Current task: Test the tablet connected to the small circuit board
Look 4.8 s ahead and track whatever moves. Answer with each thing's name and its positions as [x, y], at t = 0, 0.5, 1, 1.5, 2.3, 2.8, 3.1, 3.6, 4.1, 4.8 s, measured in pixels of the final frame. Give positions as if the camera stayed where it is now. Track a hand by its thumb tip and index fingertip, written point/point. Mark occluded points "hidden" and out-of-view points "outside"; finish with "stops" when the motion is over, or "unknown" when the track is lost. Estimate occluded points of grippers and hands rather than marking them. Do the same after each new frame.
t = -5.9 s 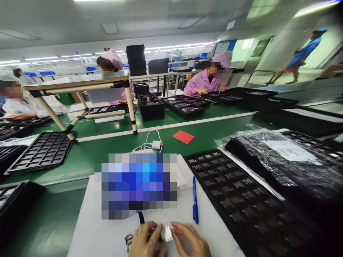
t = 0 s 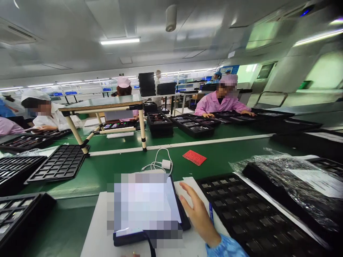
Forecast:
black tablet: [147, 207] [148, 205] [149, 204] [148, 198] [149, 204] [148, 204] [148, 204] [149, 204] [148, 204] [146, 205]
right hand: [181, 194]/[179, 183] [173, 181]/[172, 181] [174, 189]/[171, 185] [175, 188]/[171, 178] [174, 185]/[172, 178] [170, 179]/[171, 179] [171, 178]/[172, 178] [170, 178]/[171, 178] [172, 178]/[171, 176] [169, 184]/[169, 176]

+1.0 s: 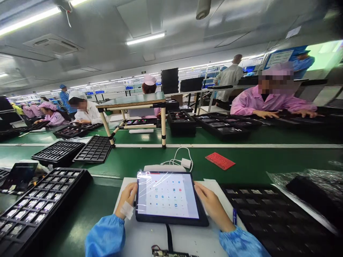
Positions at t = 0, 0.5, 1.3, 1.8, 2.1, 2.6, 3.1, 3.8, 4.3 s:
left hand: [138, 184]/[140, 185] [139, 186]/[136, 178] [136, 181]/[135, 175] [139, 173]/[139, 173] [139, 172]/[138, 174] [140, 172]/[139, 172] [140, 171]/[139, 170] [138, 172]/[136, 172] [130, 176]/[125, 170]
right hand: [193, 186]/[189, 183] [194, 184]/[191, 175] [194, 182]/[192, 177] [190, 176]/[191, 176] [191, 174]/[191, 176] [190, 175]/[191, 175] [192, 175]/[191, 174] [188, 180]/[188, 173] [197, 179]/[196, 173]

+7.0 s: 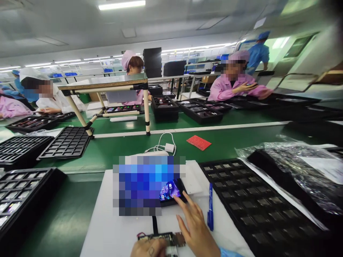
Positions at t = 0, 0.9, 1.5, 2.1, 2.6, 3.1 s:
right hand: [183, 214]/[175, 197] [189, 212]/[181, 211] [187, 214]/[179, 214] [183, 233]/[174, 230] [185, 244]/[175, 232] [186, 242]/[177, 231]

